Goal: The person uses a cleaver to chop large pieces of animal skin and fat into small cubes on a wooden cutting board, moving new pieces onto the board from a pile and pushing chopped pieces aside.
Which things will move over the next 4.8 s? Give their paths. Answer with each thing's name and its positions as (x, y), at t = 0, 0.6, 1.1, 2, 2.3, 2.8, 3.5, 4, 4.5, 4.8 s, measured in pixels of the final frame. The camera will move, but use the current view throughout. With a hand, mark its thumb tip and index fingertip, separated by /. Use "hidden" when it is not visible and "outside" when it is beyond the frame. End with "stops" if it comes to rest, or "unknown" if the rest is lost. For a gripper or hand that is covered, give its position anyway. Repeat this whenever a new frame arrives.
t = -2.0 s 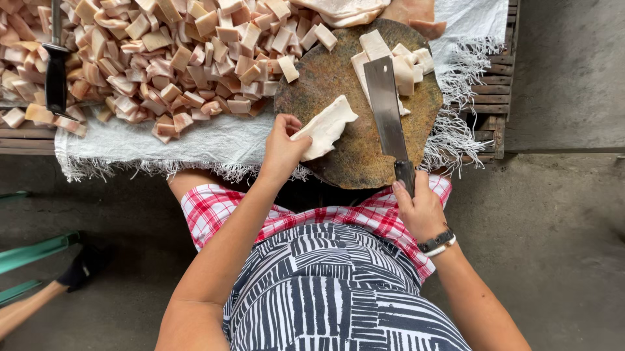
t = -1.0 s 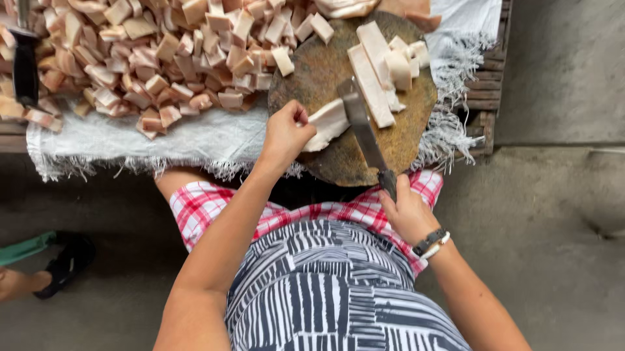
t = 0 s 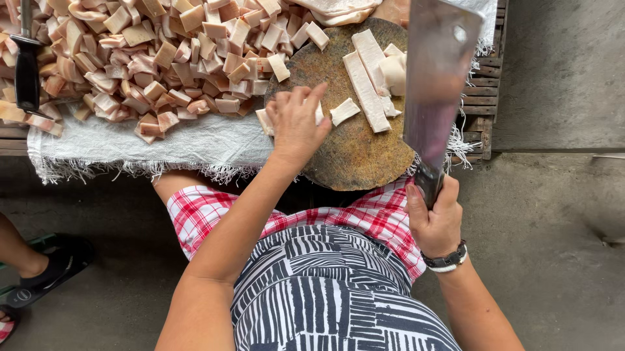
steel cleaver with black handle: (435, 102) (389, 119) (379, 135) (354, 138) (383, 141) (390, 119) (382, 127) (367, 146) (481, 92) (352, 139)
wide ragged strip of pork skin: (291, 117) (283, 116) (305, 112) (314, 112) (311, 107) (311, 115) (308, 112) (311, 117) (324, 125) (325, 125)
left hand: (326, 119)/(323, 87) (346, 118)/(341, 100) (306, 137)/(294, 102) (313, 125)/(300, 99) (304, 103)/(299, 87) (331, 126)/(335, 101) (339, 116)/(336, 103) (295, 140)/(294, 105) (309, 141)/(298, 102) (323, 140)/(310, 106)
right hand: (413, 190)/(426, 181) (399, 182)/(410, 181) (387, 192)/(395, 192) (373, 196)/(386, 188) (398, 208)/(407, 206) (400, 193)/(411, 185) (392, 189)/(405, 184) (384, 202)/(394, 200) (396, 186)/(413, 177) (375, 194)/(389, 185)

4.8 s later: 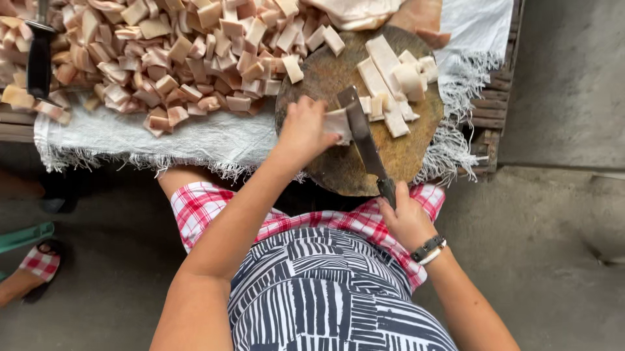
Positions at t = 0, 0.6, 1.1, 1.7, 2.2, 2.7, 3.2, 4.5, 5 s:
steel cleaver with black handle: (363, 141) (379, 142) (379, 142) (389, 135) (358, 129) (374, 143) (387, 131) (357, 146) (366, 163)
wide ragged strip of pork skin: (337, 126) (335, 131) (338, 136) (345, 126) (335, 120) (342, 138) (331, 121) (330, 125) (332, 130)
left hand: (334, 141)/(324, 106) (330, 134)/(325, 121) (331, 138)/(326, 128) (340, 127)/(335, 114) (314, 116)/(305, 101) (331, 138)/(331, 128) (321, 126)/(320, 115) (321, 122)/(321, 109) (324, 130)/(318, 122)
right hand: (383, 197)/(397, 189) (396, 206)/(408, 202) (394, 207)/(406, 204) (399, 194)/(411, 192) (378, 184)/(392, 170) (385, 199)/(394, 195) (393, 202)/(402, 199) (379, 210)/(388, 195) (386, 219)/(397, 211)

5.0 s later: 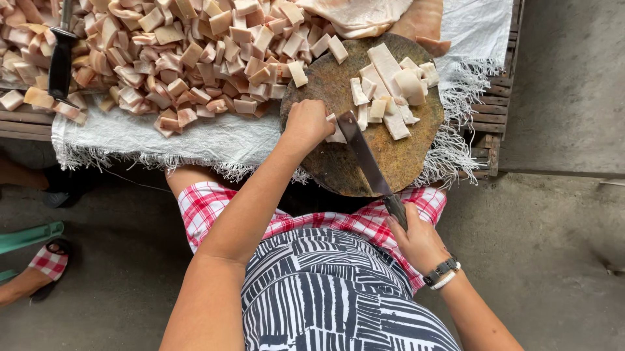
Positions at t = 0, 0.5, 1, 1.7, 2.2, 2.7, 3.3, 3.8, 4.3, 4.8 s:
steel cleaver with black handle: (368, 163) (376, 126) (348, 134) (387, 114) (424, 135) (424, 135) (427, 127) (381, 108) (383, 128) (370, 127)
long straight strip of pork skin: (385, 100) (385, 100) (385, 100) (385, 100) (385, 100) (385, 100) (386, 110) (349, 110) (345, 118) (342, 118)
handful of pork skin cubes: (369, 101) (369, 101) (369, 101) (366, 109) (366, 70) hidden hidden hidden hidden hidden
left hand: (327, 130)/(322, 122) (338, 129)/(326, 108) (315, 114)/(309, 111) (352, 136)/(346, 119) (368, 96)/(371, 88) outside (366, 118)/(358, 102) (330, 116)/(326, 113) (325, 120)/(325, 115) (329, 124)/(328, 116)
right hand: (388, 219)/(399, 211) (385, 188)/(394, 186) (364, 190)/(378, 183) (389, 187)/(396, 180) (408, 197)/(416, 195) (407, 197)/(418, 194) (412, 189)/(418, 187) (389, 168)/(401, 163) (394, 179)/(409, 175) (384, 181)/(400, 176)

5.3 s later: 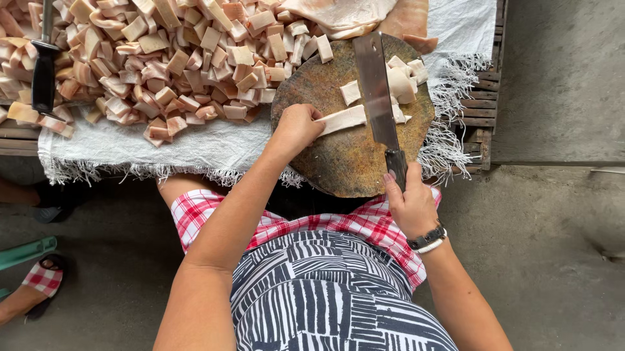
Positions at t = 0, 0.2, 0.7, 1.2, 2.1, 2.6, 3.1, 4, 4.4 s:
steel cleaver with black handle: (379, 104) (365, 116) (398, 96) (405, 103) (346, 130) (420, 121) (402, 143) (414, 136) (412, 130)
long straight strip of pork skin: (341, 120) (327, 121) (335, 116) (334, 117) (327, 118) hidden hidden hidden hidden
long tapered strip of pork skin: (393, 98) (393, 98) (393, 98) (393, 98) (393, 98) (393, 98) (393, 98) (394, 83) (419, 102)
left hand: (322, 126)/(319, 121) (311, 128)/(309, 126) (322, 123)/(318, 119) (327, 123)/(322, 116) (318, 124)/(311, 114) (367, 137)/(371, 102) (255, 12)/outside (362, 94)/(356, 81) (376, 109)/(366, 97)
right hand: (388, 178)/(399, 173) (382, 181)/(394, 177) (395, 180)/(405, 178) (400, 181)/(411, 183) (370, 189)/(382, 185) (408, 193)/(415, 194) (401, 205)/(408, 206) (410, 199)/(417, 199) (410, 191)/(418, 191)

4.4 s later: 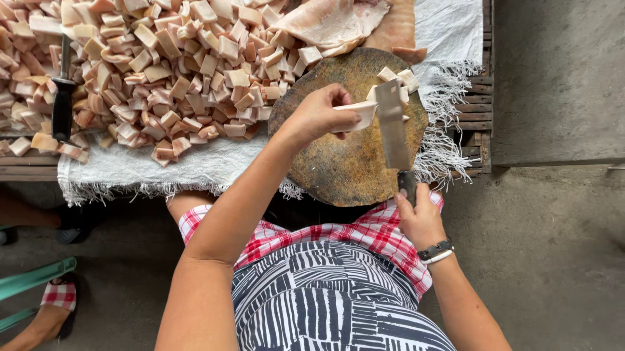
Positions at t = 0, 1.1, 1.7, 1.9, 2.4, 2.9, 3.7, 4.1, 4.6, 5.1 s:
steel cleaver with black handle: (395, 137) (384, 123) (386, 117) (348, 143) (427, 109) (412, 101) (363, 135) (350, 149) (389, 106) (389, 112)
long tapered strip of pork skin: (355, 113) (326, 126) (323, 129) (312, 131) (335, 124) (333, 128) (329, 131) (331, 134) (330, 133) (323, 130)
left hand: (354, 119)/(345, 108) (316, 133)/(308, 127) (312, 136)/(307, 121) (306, 137)/(302, 123) (320, 133)/(318, 122) (323, 134)/(317, 122) (322, 139)/(316, 130) (317, 133)/(312, 129) (335, 140)/(316, 126) (307, 134)/(308, 115)
right hand: (397, 196)/(406, 196) (383, 196)/(396, 191) (388, 200)/(398, 197) (373, 202)/(382, 202) (397, 190)/(408, 190) (393, 193)/(406, 190) (380, 199)/(390, 199) (373, 200)/(386, 198) (388, 193)/(400, 189) (383, 201)/(395, 194)

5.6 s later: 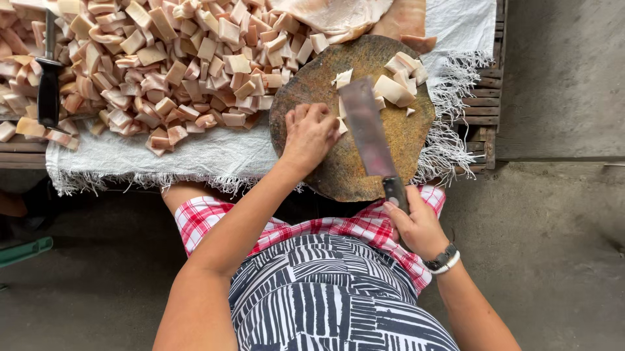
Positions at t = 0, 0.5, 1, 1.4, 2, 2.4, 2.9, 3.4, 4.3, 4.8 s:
steel cleaver with black handle: (371, 138) (432, 139) (396, 155) (424, 147) (426, 105) (374, 143) (367, 139) (429, 131) (412, 84) (395, 56)
short curled strip of pork skin: (394, 91) (394, 91) (394, 91) (401, 90) (355, 108) (347, 113) (349, 112) hidden hidden hidden
handful of pork skin cubes: (406, 68) (406, 68) (406, 68) (406, 68) (406, 68) (406, 68) (406, 68) (406, 68) (277, 48) hidden
left hand: (337, 134)/(334, 124) (371, 92)/(369, 79) outside (381, 104)/(390, 82) (338, 126)/(338, 108) (339, 123)/(339, 107) (335, 112)/(333, 103) (368, 97)/(362, 74) (291, 62)/(286, 56) (373, 108)/(376, 94)
right hand: (389, 207)/(396, 204) (417, 205)/(422, 204) (399, 214)/(408, 212) (411, 212)/(417, 212) (415, 191)/(427, 189) (382, 199)/(397, 193) (381, 192)/(396, 188) (416, 200)/(423, 195) (399, 156)/(410, 153) (399, 116)/(414, 110)

